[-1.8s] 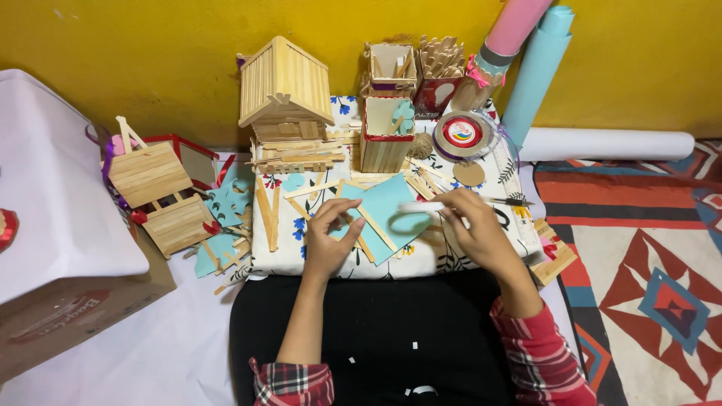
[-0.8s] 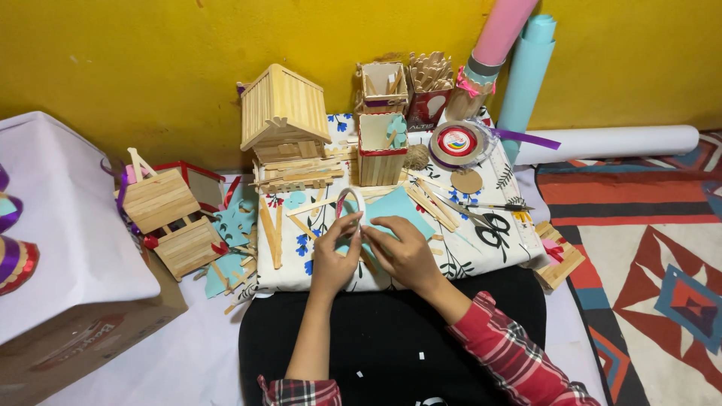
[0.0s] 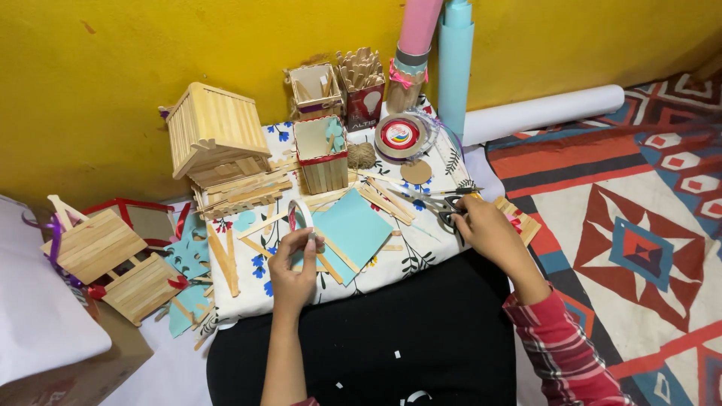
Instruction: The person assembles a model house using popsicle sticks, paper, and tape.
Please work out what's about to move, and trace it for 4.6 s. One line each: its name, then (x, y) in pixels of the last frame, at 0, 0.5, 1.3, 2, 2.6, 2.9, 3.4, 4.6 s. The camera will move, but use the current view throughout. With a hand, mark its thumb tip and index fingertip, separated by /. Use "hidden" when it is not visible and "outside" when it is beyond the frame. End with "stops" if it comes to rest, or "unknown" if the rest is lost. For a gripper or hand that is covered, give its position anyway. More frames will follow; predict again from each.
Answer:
white tape roll: (300, 220) (291, 223) (284, 229) (287, 230) (298, 228) (301, 228) (295, 226) (388, 184)
black-handled scissors: (438, 205) (364, 231) (343, 223) (341, 226) (423, 211) (422, 217) (419, 236) (419, 236)
light blue paper square: (352, 233) (352, 233) (352, 233) (352, 233) (352, 233) (352, 233) (352, 233) (383, 235)
popsicle stick: (342, 255) (342, 255) (342, 255) (342, 255) (342, 255) (342, 255) hidden (396, 264)
left hand: (312, 241)/(313, 228) (302, 242)/(299, 227) (306, 242)/(301, 226) (310, 245)/(307, 228) (311, 247)/(306, 228) (313, 247)/(309, 228) (312, 248)/(306, 227) (346, 252)/(330, 234)
right hand: (457, 220)/(458, 211) (390, 247)/(387, 220) (375, 230)/(371, 210) (377, 231)/(369, 208) (442, 226)/(449, 217) (389, 219)/(383, 214) (308, 230)/(310, 228) (426, 176)/(431, 158)

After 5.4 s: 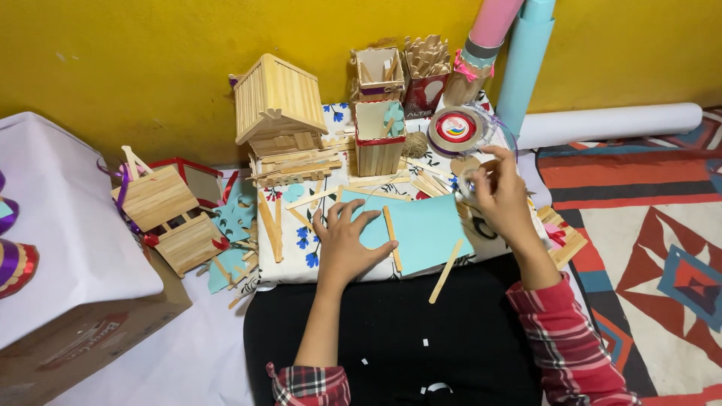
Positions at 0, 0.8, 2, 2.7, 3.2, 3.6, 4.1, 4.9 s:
light blue paper square: (426, 232) (426, 232) (410, 203) (389, 204) stops
light blue paper with stick edging: (368, 221) (372, 221) (349, 202) stops
popsicle stick: (446, 272) (419, 248) (371, 217) (376, 247) stops
popsicle stick: hidden hidden hidden (428, 186) (429, 182) (400, 194) (379, 220) (379, 211)
left hand: (396, 245)/(379, 214) (396, 246)/(381, 211) (361, 218)/(359, 209) (345, 220)/(346, 209) (349, 221)/(352, 216) (359, 219)/(362, 211) (348, 215)/(352, 223) (356, 215)/(360, 218)
right hand: (474, 174)/(484, 149) (426, 259)/(422, 219) (370, 220)/(379, 195) (441, 183)/(447, 159) (430, 197)/(432, 175) (409, 192)/(418, 170) (397, 205)/(405, 186) (402, 210)/(403, 188)

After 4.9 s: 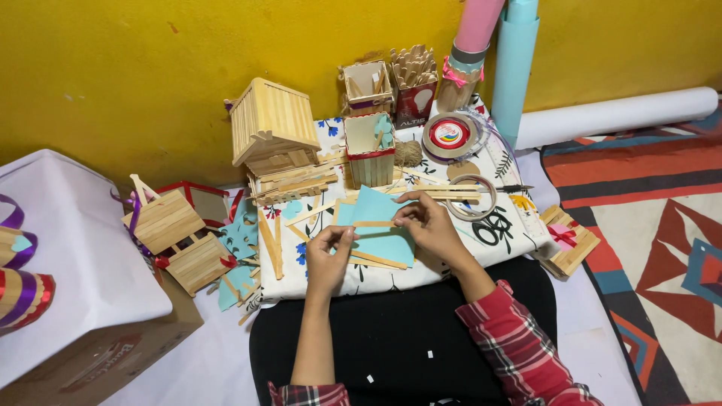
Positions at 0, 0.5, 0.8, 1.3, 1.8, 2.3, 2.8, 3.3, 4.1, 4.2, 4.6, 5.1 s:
popsicle stick: (373, 224) (369, 233) (369, 236) (369, 237) (371, 238) (369, 239) (369, 238) (369, 238) (368, 233) (369, 232) (366, 245) (376, 244)
left hand: (351, 230)/(356, 232) (363, 238)/(365, 242) (363, 240)/(367, 243) (363, 240)/(367, 241) (364, 242)/(367, 244) (364, 241)/(367, 244) (364, 239)/(367, 243) (366, 242)/(367, 245) (350, 229)/(352, 240) (346, 227)/(352, 239) (340, 230)/(339, 227) (333, 229)/(336, 227)
right hand: (398, 222)/(397, 201) (376, 234)/(379, 235) (376, 234)/(378, 234) (376, 238)/(376, 236) (375, 239)/(377, 236) (376, 240)/(378, 237) (377, 240)/(378, 237) (375, 242)/(379, 238) (393, 232)/(388, 227) (393, 232)/(392, 229) (385, 244)/(386, 241) (459, 208)/(460, 200)

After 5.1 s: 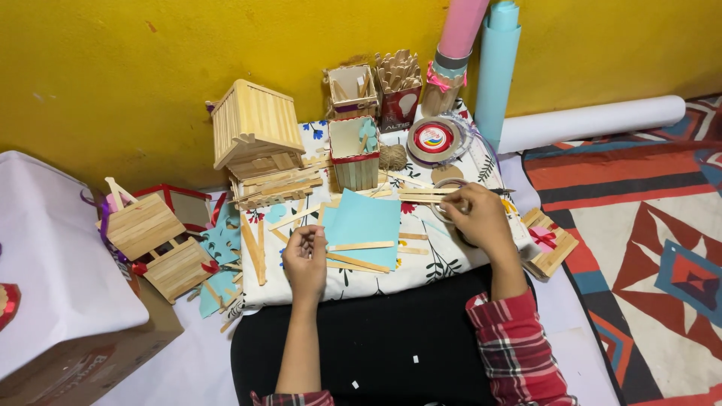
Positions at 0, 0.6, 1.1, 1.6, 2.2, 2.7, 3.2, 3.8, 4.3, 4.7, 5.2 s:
white tape roll: (451, 201) (471, 183) (347, 245) (343, 246) (351, 222) (359, 228) (355, 236) (337, 232) (334, 230) (318, 230) (325, 231)
left hand: (320, 232)/(323, 230) (335, 238)/(337, 239) (346, 239)/(336, 214) (326, 231)/(329, 222) (334, 233)/(342, 238) (351, 246)/(347, 244) (360, 256)/(335, 216) (350, 247)/(348, 241) (350, 246)/(325, 236) (343, 244)/(349, 241) (345, 251)/(354, 243)
right hand: (445, 211)/(446, 202) (490, 173)/(484, 170) (367, 260)/(347, 232) (366, 266)/(351, 235) (382, 234)/(369, 206) (387, 223)/(370, 206) (385, 221)/(365, 216) (370, 227)/(363, 219) (356, 239)/(356, 228) (347, 241)/(341, 232) (346, 243)/(344, 234)

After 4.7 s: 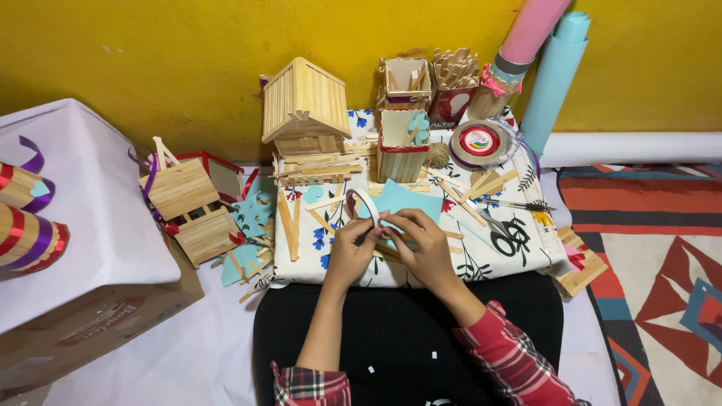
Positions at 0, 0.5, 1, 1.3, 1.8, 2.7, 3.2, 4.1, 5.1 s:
white tape roll: (362, 211) (369, 213) (374, 211) (374, 209) (371, 207) (367, 205) (366, 207) (366, 205) (378, 214)
black-handled scissors: (493, 223) (493, 223) (493, 223) (493, 223) (488, 226) (426, 235) (417, 222) (415, 219) (487, 230)
left hand: (380, 229)/(386, 228) (381, 237)/(390, 230) (382, 233)/(384, 213) (382, 230)/(384, 207) (376, 226)/(382, 214) (370, 223)/(377, 210) (371, 226)/(379, 214) (369, 226)/(375, 216) (376, 228)/(382, 211)
right hand: (387, 227)/(383, 216) (384, 229)/(384, 220) (388, 227)/(390, 221) (387, 227)/(390, 219) (469, 240)/(466, 229) (454, 261)/(455, 230) (446, 240)/(443, 218) (446, 228)/(441, 210) (403, 224)/(400, 211)

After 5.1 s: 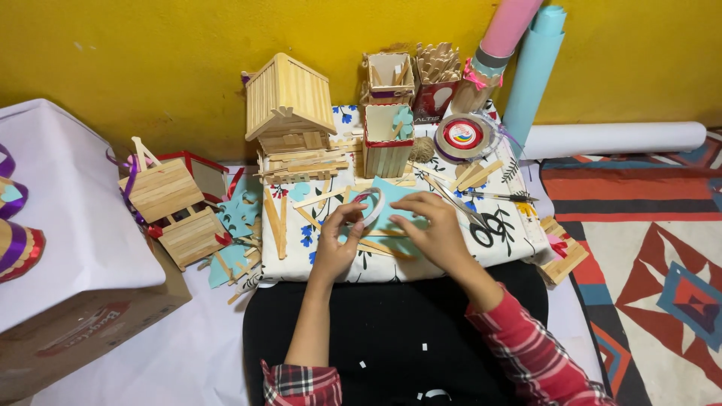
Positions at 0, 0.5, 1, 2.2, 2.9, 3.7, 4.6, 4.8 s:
white tape roll: (367, 208) (366, 208) (404, 201) (463, 201) stops
popsicle stick: (388, 233) (388, 233) (388, 233) (397, 209) (377, 217) stops
left hand: (366, 222)/(371, 205) (367, 223)/(367, 196) (375, 233)/(365, 202) (367, 219)/(369, 224) (364, 222)/(368, 217) stops
right hand: (392, 218)/(389, 205) (367, 208)/(368, 205) (418, 203)/(432, 177) (398, 201)/(417, 167) (381, 217)/(385, 216) (375, 221)/(377, 221) (371, 224)/(388, 229) (370, 219)/(390, 210)

